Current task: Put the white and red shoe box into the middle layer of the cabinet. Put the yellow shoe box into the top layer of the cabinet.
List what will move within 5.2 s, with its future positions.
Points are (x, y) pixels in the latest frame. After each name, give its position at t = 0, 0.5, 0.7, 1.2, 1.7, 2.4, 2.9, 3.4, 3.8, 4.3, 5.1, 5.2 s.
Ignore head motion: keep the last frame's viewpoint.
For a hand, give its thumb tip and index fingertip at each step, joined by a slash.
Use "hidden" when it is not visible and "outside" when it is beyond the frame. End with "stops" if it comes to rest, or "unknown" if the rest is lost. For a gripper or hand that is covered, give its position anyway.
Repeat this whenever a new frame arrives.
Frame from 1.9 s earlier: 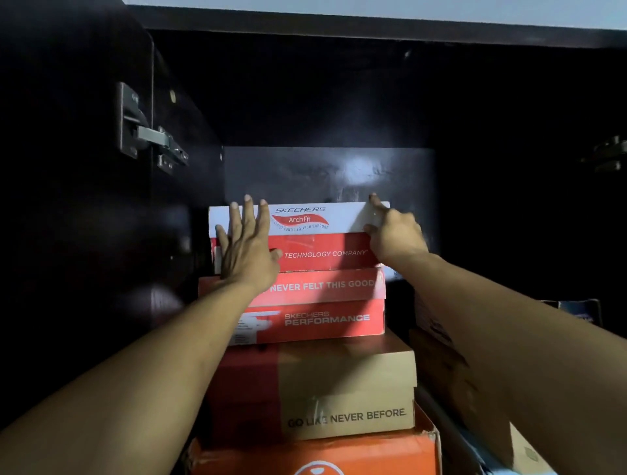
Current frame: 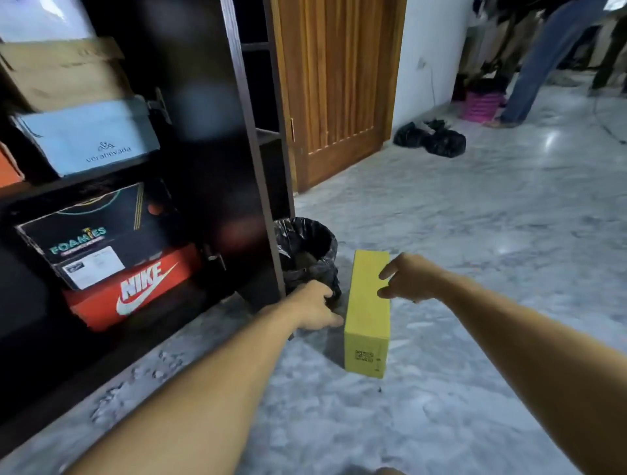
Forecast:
yellow shoe box: (368, 311) (373, 297) (389, 298) (422, 314) (425, 337) (446, 341) (445, 300) (410, 246) (196, 204) outside outside outside
left hand: (347, 322)/(338, 306) (342, 354)/(355, 338) (357, 360)/(376, 336) (404, 359)/(413, 352) (396, 325)/(367, 305) (401, 362)/(391, 319) (392, 324)/(369, 275) (328, 274)/(306, 202) (127, 279)/(75, 153) outside unknown
right hand: (376, 293)/(379, 278) (369, 311)/(379, 314) (377, 318)/(410, 320) (455, 342)/(456, 330) (469, 369)/(471, 329) (483, 394)/(506, 346) (499, 339)/(506, 297) (505, 289)/(508, 219) (346, 260)/(346, 133) outside outside outside

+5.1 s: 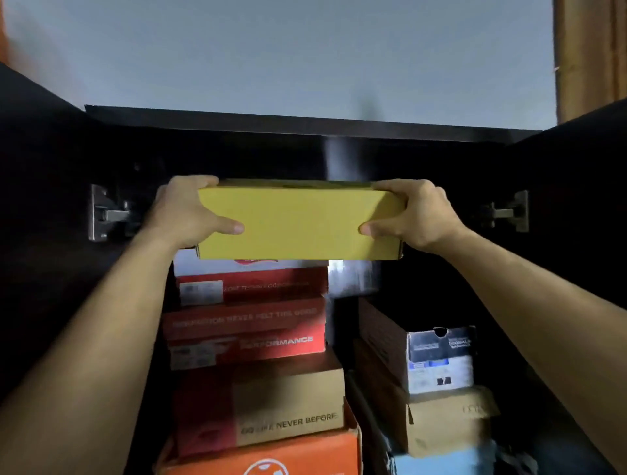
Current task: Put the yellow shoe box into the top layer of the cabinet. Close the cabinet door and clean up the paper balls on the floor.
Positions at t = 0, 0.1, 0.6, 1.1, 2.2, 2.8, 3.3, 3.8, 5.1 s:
yellow shoe box: (300, 221) (283, 211) (270, 218) (268, 222) (265, 253) stops
dark wooden cabinet door: (580, 235) (580, 235) (580, 235) (580, 235) outside outside outside (485, 452) (448, 426)
left hand: (245, 228)/(217, 180) (233, 215)/(206, 173) (220, 220)/(203, 187) (264, 253)/(259, 218) outside outside outside outside outside/(353, 466)
right hand: (361, 232)/(372, 189) (336, 216)/(351, 178) (309, 216)/(329, 188) (330, 239)/(355, 200) outside outside outside/(496, 418) (443, 460)/(410, 381) (400, 419)/(369, 359)

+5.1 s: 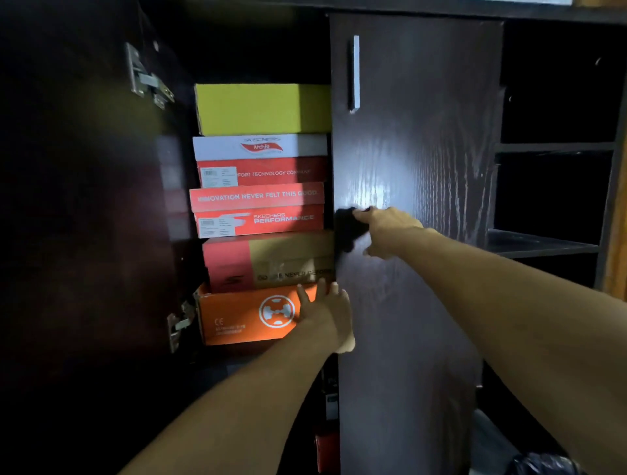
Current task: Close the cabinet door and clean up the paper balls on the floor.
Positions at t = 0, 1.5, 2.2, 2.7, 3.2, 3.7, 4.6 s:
dark wooden cabinet door: (73, 245) (186, 252) (256, 249) (251, 250) (250, 245) (249, 246) (266, 442)
left hand: (345, 335)/(341, 283) (154, 372)/(138, 298) (327, 345)/(316, 273) (283, 348)/(294, 282) (279, 346)/(291, 284) (297, 357)/(293, 285) outside
right hand: (375, 243)/(355, 206) (96, 203)/(107, 134) (315, 217)/(313, 156) (329, 252)/(317, 197) (333, 264)/(318, 202) (335, 282)/(326, 224) outside/(391, 444)

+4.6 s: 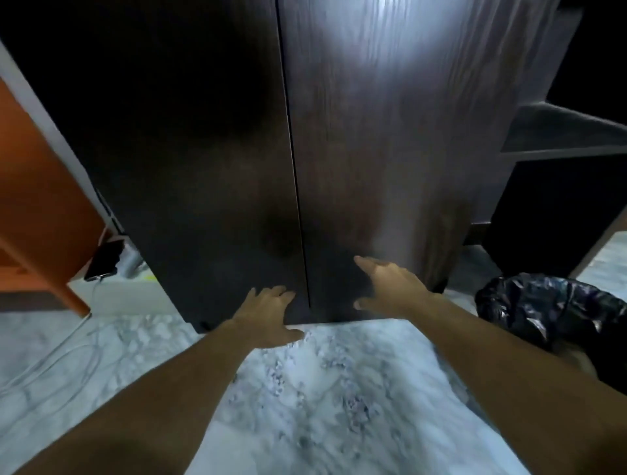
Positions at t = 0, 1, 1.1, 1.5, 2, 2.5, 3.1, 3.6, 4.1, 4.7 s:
trash bin with black bag: (558, 318) (558, 318) (558, 318) (558, 318) (558, 318) (558, 318) (558, 318) (558, 318) (558, 318) (522, 345)
small crumpled paper balls: (323, 382) (323, 382) (323, 382) (323, 382) (308, 368) (311, 367) (297, 355) stops
left hand: (304, 331)/(293, 286) (311, 438)/(283, 391) (308, 442)/(275, 393) (308, 434)/(265, 397) (305, 396)/(287, 369) (302, 395)/(297, 404) (352, 337)/(348, 361) (505, 287)/(493, 319) (572, 313)/(544, 327) (555, 325)/(516, 315)
right hand: (355, 303)/(356, 252) (386, 454)/(387, 388) (379, 463)/(384, 390) (344, 440)/(371, 375) (336, 380)/(339, 363) (330, 380)/(346, 388) (364, 315)/(384, 335) (553, 281)/(571, 319) (597, 325)/(585, 340) (625, 356)/outside

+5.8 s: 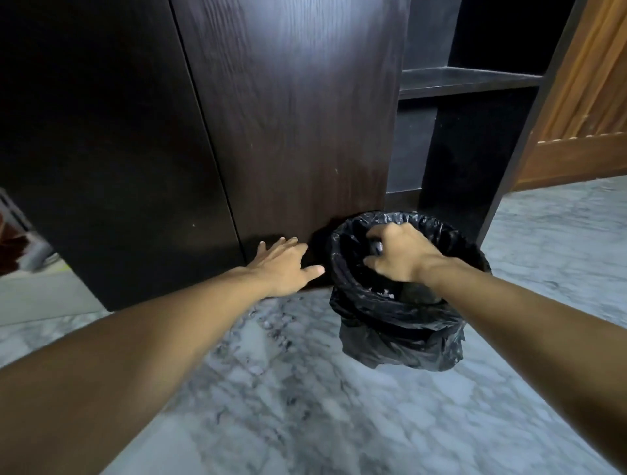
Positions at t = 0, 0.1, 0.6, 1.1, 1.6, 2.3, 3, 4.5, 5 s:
small crumpled paper balls: (257, 331) (257, 331) (257, 331) (257, 331) (230, 325) (243, 336) (266, 253) hidden (251, 335)
left hand: (322, 264)/(305, 241) (292, 280)/(277, 253) (216, 344)/(202, 316) (210, 370)/(171, 347) (229, 344)/(211, 318) (233, 337)/(226, 349) (269, 246)/(254, 265) (284, 334)/(264, 305) outside/(230, 415)
right hand: (370, 260)/(368, 242) (340, 258)/(337, 240) (259, 341)/(260, 314) (248, 369)/(274, 314) (247, 330)/(249, 304) (258, 323)/(273, 334) (281, 220)/(294, 242) (292, 298)/(288, 292) (298, 453)/(304, 376)

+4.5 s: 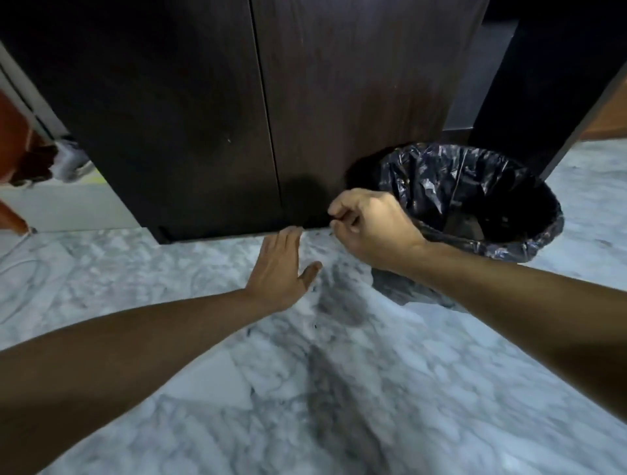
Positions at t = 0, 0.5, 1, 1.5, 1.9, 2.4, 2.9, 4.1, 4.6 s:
small crumpled paper balls: hidden (281, 262) (281, 262) (281, 262) (273, 251) (280, 234) (278, 235) (296, 258) hidden
left hand: (322, 260)/(299, 231) (296, 409)/(261, 330) (285, 348)/(252, 307) (273, 297)/(241, 272) (275, 269)/(250, 249) (274, 258)/(257, 241) (267, 255)/(262, 267) (277, 268)/(259, 288) (244, 248)/(240, 274)
right hand: (337, 222)/(333, 216) (326, 368)/(333, 303) (305, 337)/(319, 287) (293, 296)/(309, 260) (295, 276)/(318, 248) (289, 253)/(307, 230) (286, 248)/(285, 233) (290, 257)/(306, 265) (318, 235)/(326, 258)

